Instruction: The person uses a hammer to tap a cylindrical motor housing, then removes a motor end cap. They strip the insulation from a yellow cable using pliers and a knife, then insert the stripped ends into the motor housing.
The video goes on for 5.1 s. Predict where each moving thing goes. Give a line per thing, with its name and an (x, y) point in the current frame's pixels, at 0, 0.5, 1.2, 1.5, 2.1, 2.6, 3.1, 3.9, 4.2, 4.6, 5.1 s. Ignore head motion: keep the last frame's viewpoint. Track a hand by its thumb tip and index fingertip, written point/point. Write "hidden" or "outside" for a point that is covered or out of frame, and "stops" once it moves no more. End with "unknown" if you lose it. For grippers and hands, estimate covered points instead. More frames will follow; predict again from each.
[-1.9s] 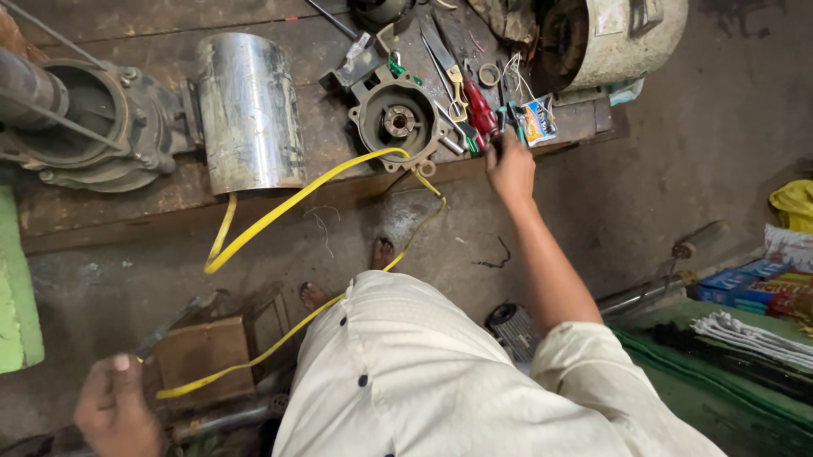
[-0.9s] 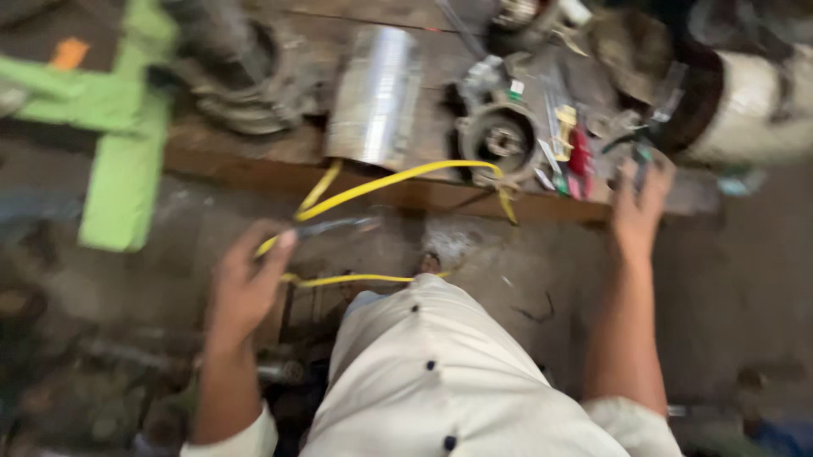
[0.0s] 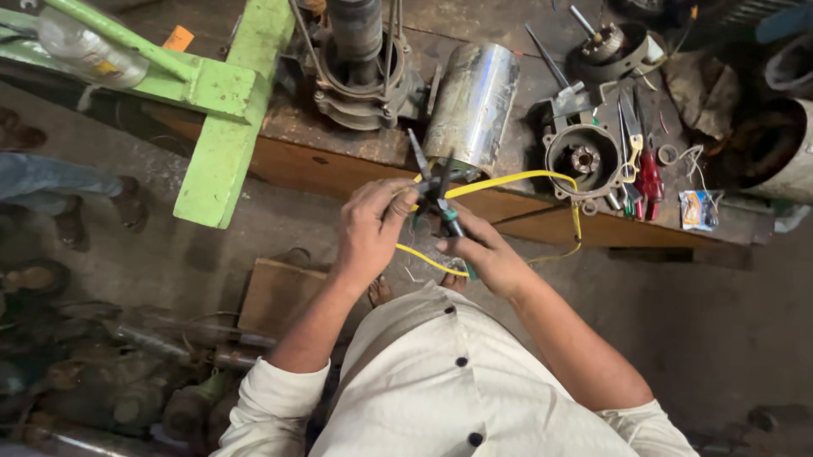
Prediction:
yellow cable: (483, 185) (470, 191) (476, 184) (467, 191) (482, 198) (490, 193) (493, 191) (483, 187) (472, 187) (469, 180) (471, 189)
green-handled long-nose pliers: (438, 201) (423, 202) (417, 212) (416, 211) (441, 204) (452, 183) (446, 176) (430, 205) (422, 221) (428, 215) (423, 225)
left hand: (415, 194)/(410, 185) (398, 201)/(396, 193) (391, 216)/(390, 211) (392, 219)/(391, 213) (405, 296)/(390, 173) (454, 251)/(433, 203) (448, 227)/(430, 212) (402, 205)/(403, 200) (396, 226)/(408, 209) (396, 232)/(412, 214) (402, 237)/(406, 223)
right hand: (447, 248)/(433, 212) (421, 229)/(424, 212) (396, 230)/(405, 229) (404, 227)/(406, 225) (402, 217)/(400, 218) (406, 191)/(408, 209) (410, 186)/(410, 202) (412, 222)/(411, 216) (413, 231)/(413, 220) (416, 233)/(417, 239) (409, 240)/(418, 226)

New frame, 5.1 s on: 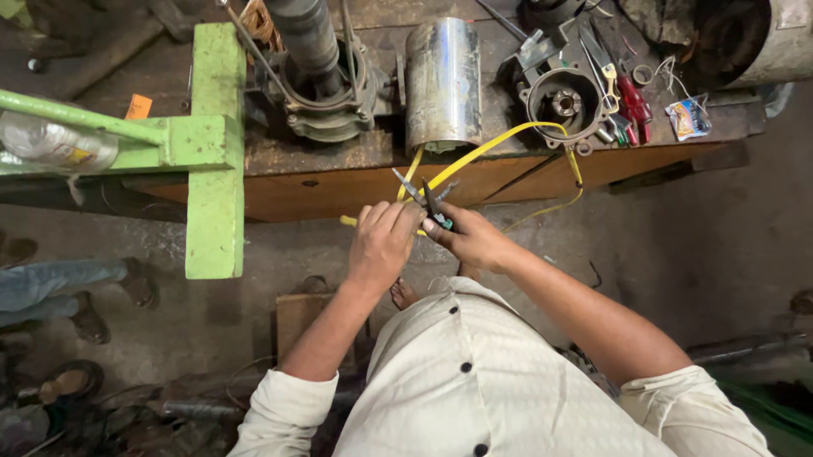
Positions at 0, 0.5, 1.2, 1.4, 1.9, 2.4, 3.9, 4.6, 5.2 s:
green-handled long-nose pliers: (431, 208) (436, 213) (440, 221) (440, 217) (437, 225) (444, 226) (439, 232) (465, 234) (658, 112)
left hand: (416, 226)/(416, 210) (421, 229)/(425, 215) (425, 239)/(427, 224) (428, 234)/(426, 220) (421, 230)/(419, 219) (422, 244)/(429, 228) (431, 249)/(430, 236) (404, 214)/(396, 214) (406, 217)/(388, 229)
right hand: (422, 227)/(424, 212) (431, 234)/(430, 224) (434, 240)/(430, 232) (433, 242)/(432, 238) (434, 263)/(432, 221) (442, 245)/(436, 225) (433, 261)/(432, 244) (465, 248)/(471, 222) (647, 128)/(665, 110)

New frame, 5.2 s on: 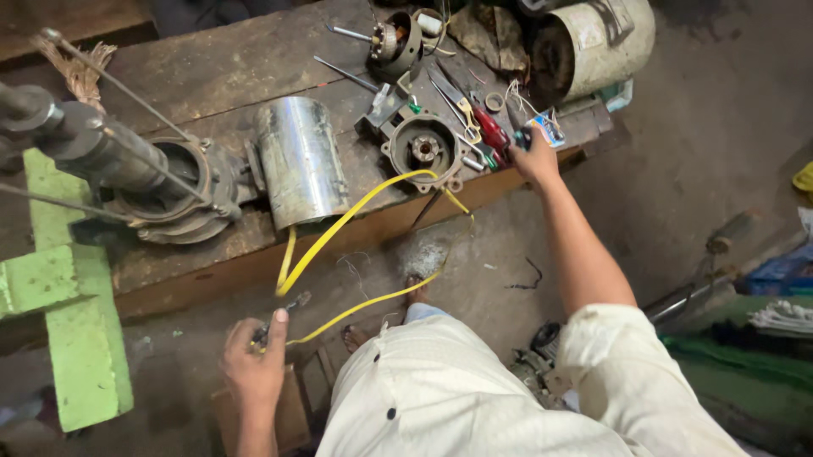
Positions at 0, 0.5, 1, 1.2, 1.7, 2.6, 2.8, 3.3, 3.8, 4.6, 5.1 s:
yellow cable: (335, 228) (337, 224) (329, 229) (321, 229) (320, 236) (264, 291) (261, 286) (263, 286) (292, 285) (324, 267) (320, 253)
green-handled long-nose pliers: (520, 129) (497, 112) stops
red-handled pliers: (495, 133) (495, 133) (501, 113) (512, 105) (520, 144) (304, 334) (269, 340) (267, 337) (296, 302) (273, 279) (281, 288)
left hand: (279, 318)/(265, 333) (251, 322)/(259, 338) (245, 331)/(249, 320) (236, 327)/(244, 322) (227, 321)/(232, 315) (215, 341)/(216, 328) (217, 348)/(218, 334) (221, 355)/(222, 342) (275, 403)/(225, 300) (299, 324)/(276, 296) (256, 347)/(227, 312)
right hand: (511, 148)/(524, 127) (495, 124)/(506, 114) (512, 112)/(516, 98) (530, 111)/(529, 101) (569, 153)/(525, 144) (309, 362)/(317, 345) (287, 371)/(295, 343) (273, 355)/(282, 328) (281, 321)/(290, 324) (265, 295)/(270, 294) (277, 311)/(283, 303)

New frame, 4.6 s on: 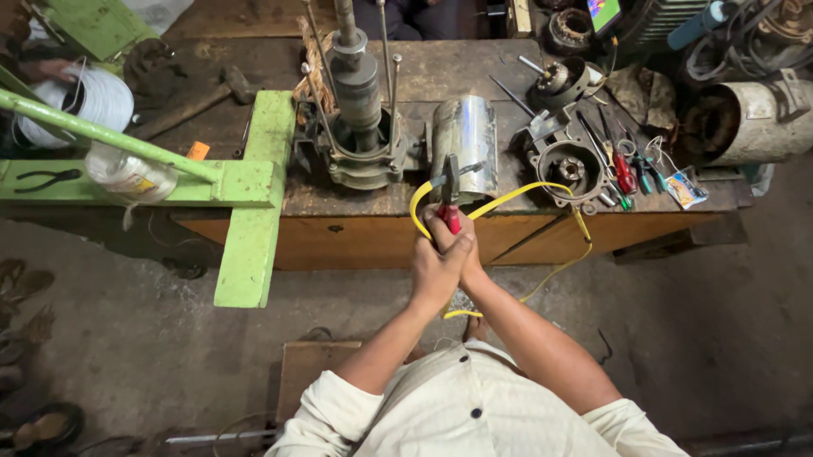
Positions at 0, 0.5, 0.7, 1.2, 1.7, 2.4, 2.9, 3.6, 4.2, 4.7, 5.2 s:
yellow cable: (495, 203) (487, 197) (470, 198) (452, 198) (466, 196) (420, 322) (331, 326) (216, 374) (213, 331) (469, 173) (514, 192)
red-handled pliers: (450, 201) (450, 211) (434, 224) (431, 220) (471, 237) (493, 130) hidden hidden hidden hidden (520, 158)
black wire cutters: (50, 179) (50, 179) (50, 179) (50, 179) (50, 179) (50, 179) (50, 179) (66, 216) (70, 253) (392, 186) (501, 241)
left hand: (469, 236)/(448, 214) (436, 238)/(414, 209) (411, 214)/(409, 213) (383, 208)/(388, 213) (339, 253)/(343, 256) (254, 354)/(259, 351) (165, 401)/(179, 397) (176, 396)/(188, 388) (178, 336)/(188, 332) (313, 228)/(313, 226) (455, 220)/(445, 215)
right hand: (432, 215)/(430, 220) (434, 234)/(436, 232) (428, 237)/(438, 230) (428, 239)/(439, 230) (475, 256)/(483, 252) (492, 143)/(496, 131) (451, 146)/(450, 138) (110, 237)/(107, 232) (100, 255)/(95, 241) (393, 184)/(385, 187) (487, 253)/(482, 220)

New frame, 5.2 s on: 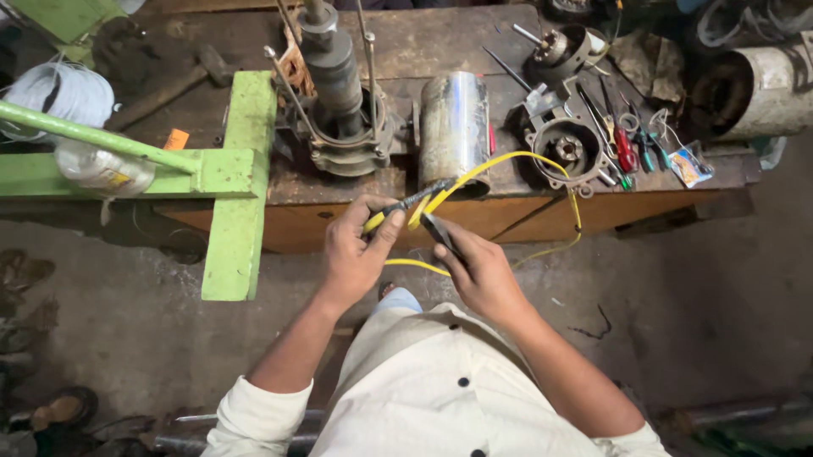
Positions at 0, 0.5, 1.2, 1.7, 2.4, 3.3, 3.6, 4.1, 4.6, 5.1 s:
yellow cable: (457, 184) (446, 171) (435, 155) (457, 143) (472, 143) (457, 141) (452, 135) (440, 148) (447, 152) (448, 148)
black wire cutters: (441, 235) (402, 199) (393, 186) (408, 170) (425, 151) (405, 156) (405, 156) (407, 182) (407, 163) (391, 163)
left hand: (398, 214)/(391, 208) (386, 194)/(376, 186) (366, 177)/(369, 174) (373, 176)/(370, 170) (435, 202)/(414, 157) (386, 150)/(384, 140) (390, 148)/(388, 126) (388, 190)/(397, 168) (386, 170)/(379, 155) (379, 160)/(384, 162)
right hand: (433, 245)/(429, 211) (405, 223)/(407, 190) (383, 214)/(401, 211) (418, 194)/(427, 179) (389, 164)/(394, 170) (407, 181)/(415, 169) (406, 179)/(417, 167) (408, 233)/(426, 245) (413, 193)/(420, 184) (392, 195)/(403, 165)

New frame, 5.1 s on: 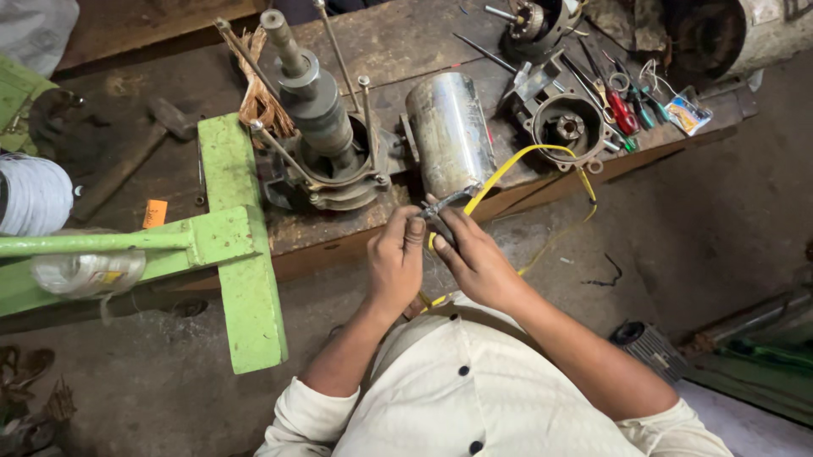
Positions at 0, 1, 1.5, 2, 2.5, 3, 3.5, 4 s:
yellow cable: (489, 185) (485, 186) (496, 173) (487, 184) (488, 186) (513, 164) (524, 159) (581, 130)
black wire cutters: (440, 223) (439, 226) (445, 215) (445, 211) (454, 219) (477, 211) (504, 189) (530, 165)
left hand: (417, 217)/(418, 213) (422, 223)/(414, 207) (425, 212)/(426, 205) (427, 207)/(428, 206) (440, 214)/(432, 210) (461, 209)/(457, 207) (491, 190)/(478, 189) (522, 161)/(522, 171)
right hand: (435, 245)/(437, 208) (435, 236)/(437, 219) (442, 224)/(442, 188) (444, 225)/(450, 211) (447, 229)/(454, 209) (468, 226)/(473, 201) (505, 207)/(504, 169) (529, 180)/(529, 156)

